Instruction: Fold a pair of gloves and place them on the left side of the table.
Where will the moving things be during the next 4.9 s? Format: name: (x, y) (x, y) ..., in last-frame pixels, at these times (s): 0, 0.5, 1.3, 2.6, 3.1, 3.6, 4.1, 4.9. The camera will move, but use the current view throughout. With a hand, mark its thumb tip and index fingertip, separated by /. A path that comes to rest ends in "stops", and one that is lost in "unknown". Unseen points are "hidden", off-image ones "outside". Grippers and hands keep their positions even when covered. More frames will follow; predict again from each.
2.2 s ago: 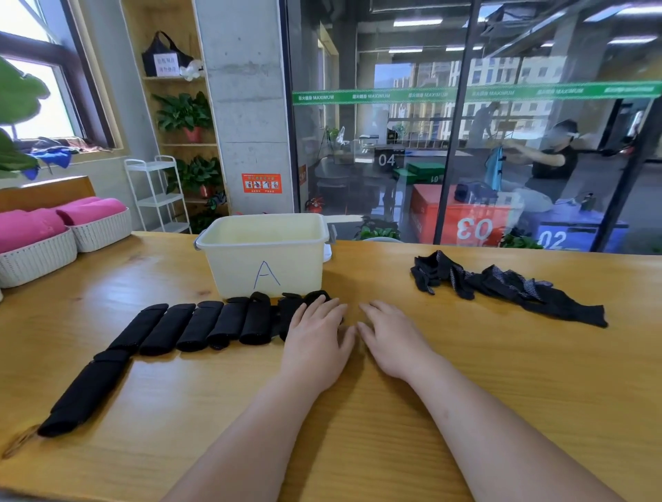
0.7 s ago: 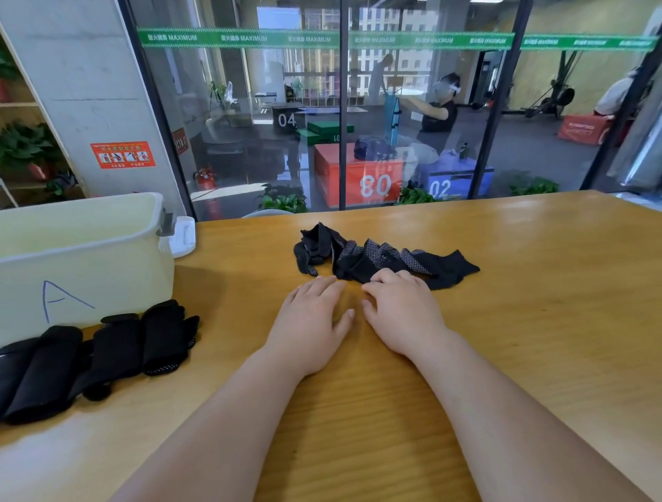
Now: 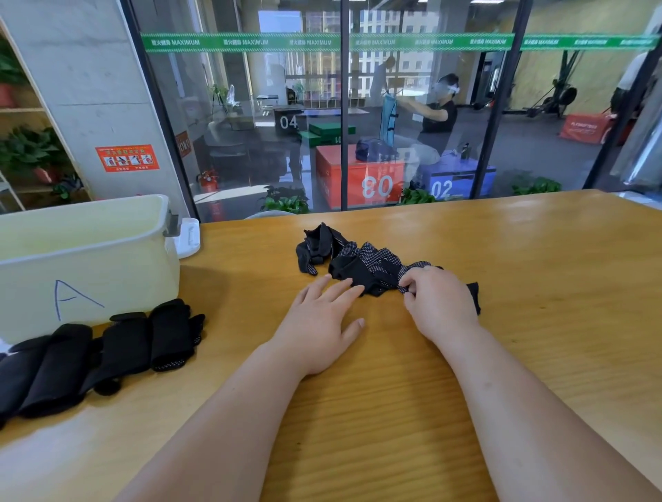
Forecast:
black dotted glove 1: (358, 272) (354, 273) (317, 263) (275, 336) (261, 343) (262, 350) (274, 359) (257, 385)
black dotted glove 2: (387, 267) (379, 269) (324, 303) (343, 289) (321, 346) (343, 330) (348, 327) (379, 322)
black dotted glove 3: (455, 285) (389, 302) (386, 313) (424, 333) stops
left hand: (363, 316)/(362, 280) (365, 314)/(359, 284) (287, 247)/(283, 243) (278, 352)/(283, 332) (288, 368)/(288, 327) (292, 363)/(299, 334) (302, 368)/(297, 326) (264, 336)/(259, 313)
right hand: (410, 291)/(401, 284) (397, 294)/(391, 260) (393, 287)/(386, 264) (360, 301)/(355, 298) (330, 388)/(336, 388) (362, 345)/(355, 323) (350, 342)/(344, 329) (307, 340)/(312, 308)

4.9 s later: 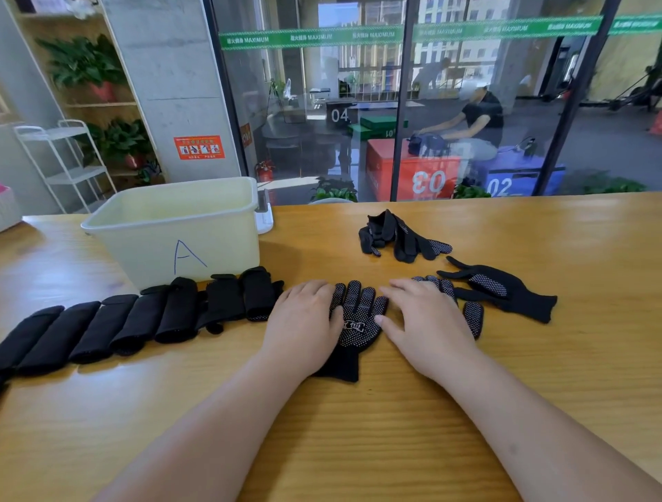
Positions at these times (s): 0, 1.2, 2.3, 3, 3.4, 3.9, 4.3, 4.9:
black dotted glove 1: (352, 329) (381, 333) (358, 369) (360, 411) (360, 411) (360, 411) (360, 411) (360, 394)
black dotted glove 2: (447, 298) (426, 312) (424, 324) (439, 314) (405, 294) (367, 285) (369, 302) (371, 324)
left hand: (340, 302)/(333, 283) (385, 334)/(378, 297) (341, 340)/(328, 316) (360, 356)/(360, 331) (363, 364)/(362, 350) (366, 365)/(361, 343) (365, 361)/(361, 339) (367, 364)/(339, 320)
right hand: (377, 309)/(381, 283) (409, 333)/(414, 297) (433, 344)/(462, 345) (457, 302)/(445, 287) (425, 228)/(401, 191) (389, 307)/(362, 288) (398, 310)/(392, 301) (384, 353)/(378, 344)

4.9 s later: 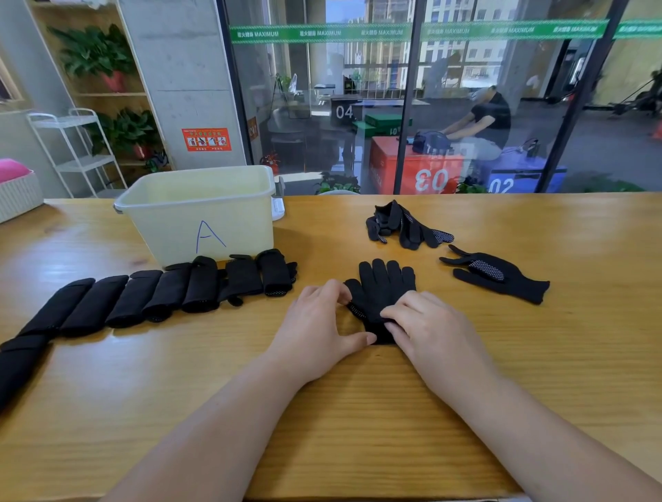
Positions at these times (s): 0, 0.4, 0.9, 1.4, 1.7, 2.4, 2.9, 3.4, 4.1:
black dotted glove 1: (382, 326) (382, 317) (385, 311) (377, 308) (377, 308) (379, 320) (380, 308) (385, 303) (381, 299)
black dotted glove 2: (381, 297) (381, 298) (383, 299) (378, 306) (373, 298) (376, 313) (378, 304) (384, 301) (381, 296)
left hand: (375, 333)/(350, 295) (376, 335)/(349, 294) (377, 334)/(360, 298) (367, 312)/(349, 282) (344, 287)/(333, 272) (353, 305)/(352, 284) (370, 322)/(359, 285) (373, 328)/(375, 308) (366, 328)/(366, 324)
right hand: (391, 324)/(385, 316) (387, 336)/(384, 328) (393, 316)/(388, 308) (356, 287)/(366, 262) (341, 279)/(358, 255) (371, 309)/(378, 278) (389, 323)/(391, 288) (392, 342)/(391, 293) (396, 333)/(391, 322)

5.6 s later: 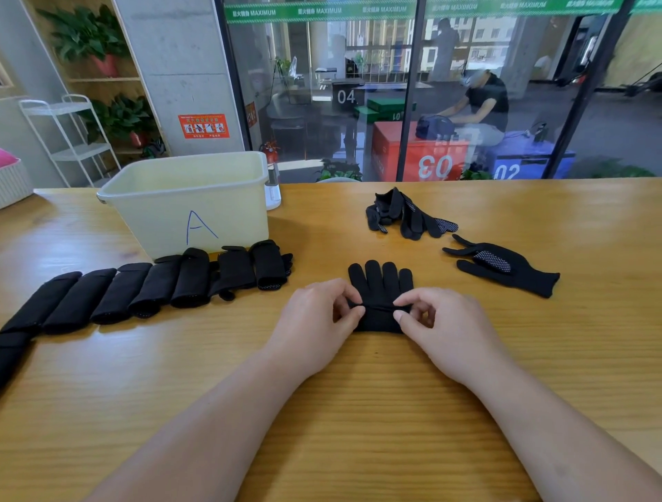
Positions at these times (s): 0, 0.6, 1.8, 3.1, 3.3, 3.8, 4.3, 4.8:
black dotted glove 1: (380, 304) (379, 302) (380, 305) (379, 305) (376, 304) (388, 307) (366, 314) (273, 331)
black dotted glove 2: (380, 298) (378, 296) (380, 304) (379, 304) (376, 303) (388, 305) (366, 312) (276, 325)
left hand: (363, 308)/(361, 302) (371, 323)/(370, 303) (360, 297)/(355, 281) (352, 288)/(353, 282) (348, 287)/(349, 286) (389, 336)/(387, 283) (348, 314)/(362, 298) (255, 335)/(262, 331)
right hand: (396, 311)/(394, 303) (391, 318)/(387, 306) (396, 295)/(404, 285) (401, 299)/(405, 270) (404, 299)/(397, 281) (387, 321)/(392, 276) (381, 310)/(368, 299) (270, 334)/(262, 312)

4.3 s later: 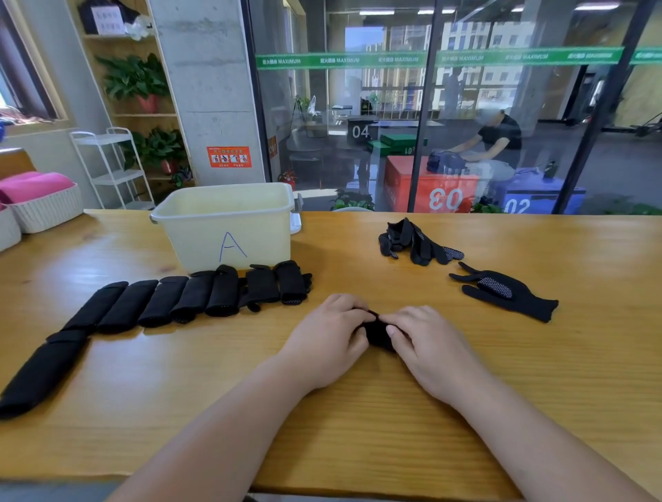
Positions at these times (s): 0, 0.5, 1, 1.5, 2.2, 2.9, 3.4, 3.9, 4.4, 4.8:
black dotted glove 1: (376, 331) (283, 348) (165, 368) (87, 373) (93, 366) (98, 359) stops
black dotted glove 2: (376, 330) (283, 346) (165, 365) (87, 371) (93, 365) (98, 359) stops
black dotted glove 3: (505, 293) (505, 293) (505, 293) (505, 293) (505, 293) (505, 293) (487, 281) (401, 272) (388, 272) (383, 267)
left hand: (362, 327)/(374, 314) (279, 341)/(285, 338) (153, 353)/(163, 346) (57, 374)/(67, 363) (155, 338)/(160, 320) (391, 313)/(391, 298) (410, 308)/(409, 301) (374, 298)/(382, 286) (378, 298)/(378, 282) (373, 292)/(369, 278)
right hand: (391, 324)/(380, 315) (292, 341)/(286, 321) (174, 360)/(179, 339) (95, 366)/(113, 343) (180, 328)/(191, 311) (408, 309)/(414, 294) (457, 300)/(475, 285) (390, 303)/(382, 302) (408, 271)/(413, 255) (425, 261)/(434, 276)

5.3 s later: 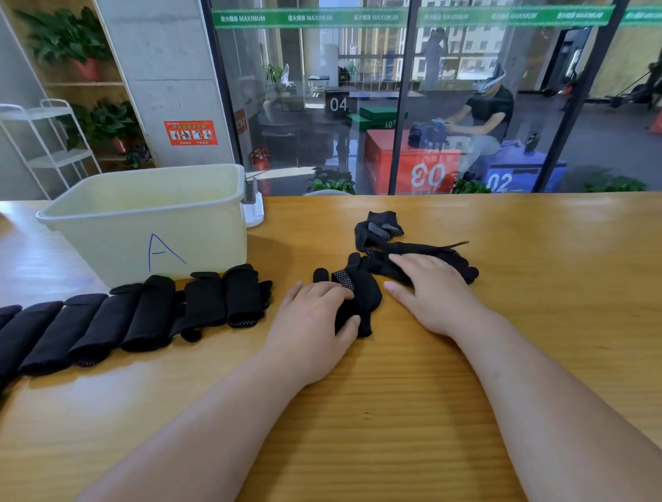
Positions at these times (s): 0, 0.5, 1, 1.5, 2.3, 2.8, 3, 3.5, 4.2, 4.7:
black dotted glove 3: (358, 293) (357, 291) (357, 296) (357, 299) (349, 163) (315, 295) (332, 311) (322, 308) (324, 315) (331, 323)
black dotted glove 4: (440, 259) (425, 265) (424, 273) (414, 331) (398, 322) (396, 326) (415, 313) (417, 328) (426, 363) (415, 369)
black dotted glove 5: (395, 263) (407, 265) (442, 294) stops
left hand: (356, 309)/(353, 286) (362, 314)/(356, 290) (361, 313)/(357, 301) (364, 330)/(364, 311) (295, 177)/(302, 154) (332, 325)/(330, 297) (342, 318)/(318, 333) (343, 319)/(340, 304) (340, 322)/(338, 315) (361, 332)/(353, 306)
right hand: (386, 280)/(392, 252) (424, 251)/(424, 255) (444, 248)/(437, 264) (432, 296)/(423, 261) (438, 301)/(444, 298) (438, 316)/(427, 314) (447, 301)/(448, 298) (456, 314)/(446, 311) (396, 393)/(403, 364) (440, 321)/(420, 309)

